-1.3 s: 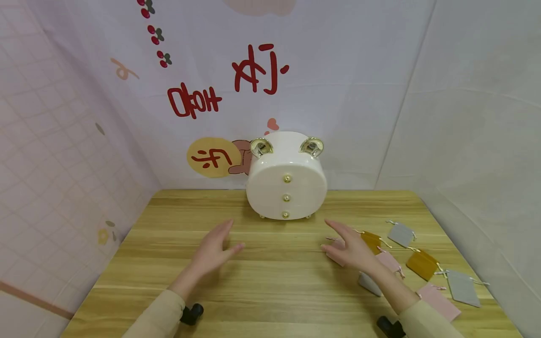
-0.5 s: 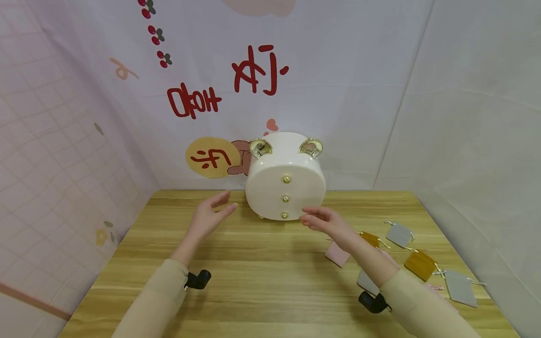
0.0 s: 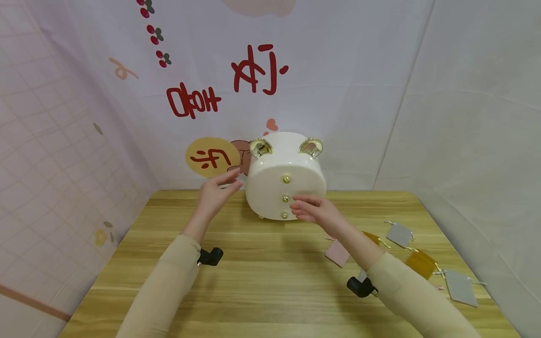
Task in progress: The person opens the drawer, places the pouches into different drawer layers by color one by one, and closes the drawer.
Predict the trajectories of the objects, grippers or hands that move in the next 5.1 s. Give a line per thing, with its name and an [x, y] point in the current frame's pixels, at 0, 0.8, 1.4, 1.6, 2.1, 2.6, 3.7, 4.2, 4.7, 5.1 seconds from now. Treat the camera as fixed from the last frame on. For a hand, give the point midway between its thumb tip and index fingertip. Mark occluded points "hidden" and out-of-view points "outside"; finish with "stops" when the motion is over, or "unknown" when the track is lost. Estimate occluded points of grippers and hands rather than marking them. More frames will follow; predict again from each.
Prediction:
white top drawer with gold knob: [287, 177] [287, 177] [287, 177] [286, 177] [286, 177] [286, 181] [289, 202] [289, 209] [290, 215] [290, 214]
left hand: [241, 175] [256, 162] stops
right hand: [296, 201] [290, 188] [285, 184] [284, 183] [284, 180] [286, 186] [289, 213] [289, 226] [289, 233] [290, 233]

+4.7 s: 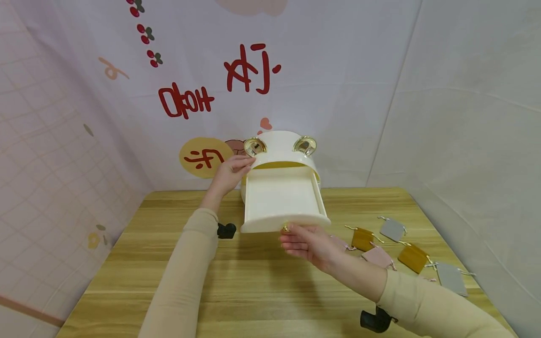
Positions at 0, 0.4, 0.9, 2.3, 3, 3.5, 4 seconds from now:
right hand: [284, 232] [285, 231] [284, 229] [316, 240] [363, 235] [381, 237] [382, 245]

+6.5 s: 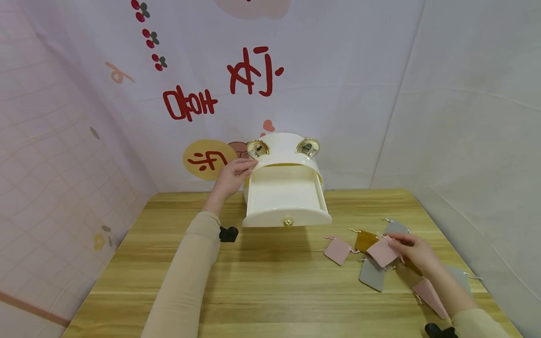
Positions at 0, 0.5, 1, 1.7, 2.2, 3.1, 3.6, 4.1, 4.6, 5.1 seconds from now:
pink drawstring pouch: [383, 252] [373, 228] [355, 208] [323, 193] [300, 188] [281, 199] stops
right hand: [390, 240] [381, 215] [358, 192] [321, 175] [297, 171] [287, 173] [309, 176] [325, 186] [340, 198] [343, 214]

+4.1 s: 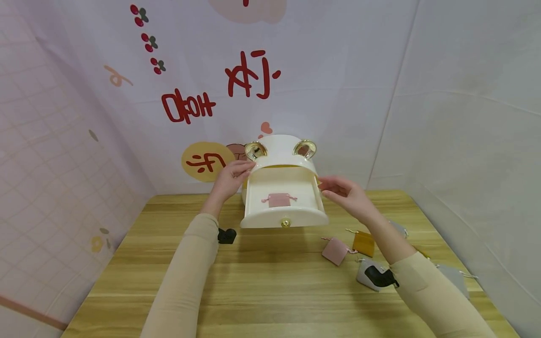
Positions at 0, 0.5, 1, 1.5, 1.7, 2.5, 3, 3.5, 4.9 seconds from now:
pink drawstring pouch: [335, 252] [335, 252] [335, 252] [335, 252] [335, 252] [335, 252] [335, 252] [336, 251] [341, 234]
right hand: [322, 187] [337, 198] [340, 215] [342, 227] [342, 230] [338, 240] [337, 242] [337, 243] [346, 224]

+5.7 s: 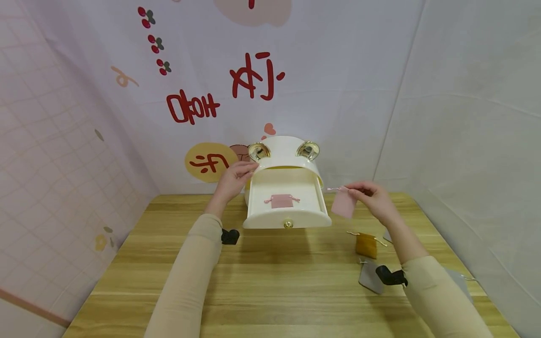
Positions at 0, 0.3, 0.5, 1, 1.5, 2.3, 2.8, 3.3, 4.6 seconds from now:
pink drawstring pouch: [344, 204] [340, 193] [334, 190] [316, 190] [308, 193] [306, 199] stops
right hand: [350, 190] [345, 178] [337, 175] [317, 175] [307, 179] [323, 179] [343, 192] [373, 218] [423, 272]

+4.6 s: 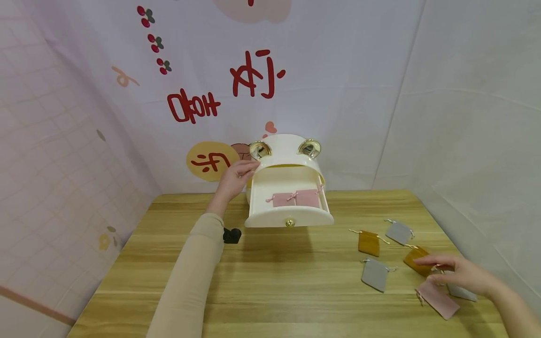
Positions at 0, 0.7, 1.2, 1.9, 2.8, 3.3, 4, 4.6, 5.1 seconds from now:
pink drawstring pouch: [438, 300] [438, 300] [439, 300] [435, 299] [391, 257] [365, 215] [323, 187] [299, 191] [289, 195]
right hand: [426, 270] [428, 287] [427, 288] [426, 286] [393, 243] [371, 202] [327, 174] [302, 178] [294, 174]

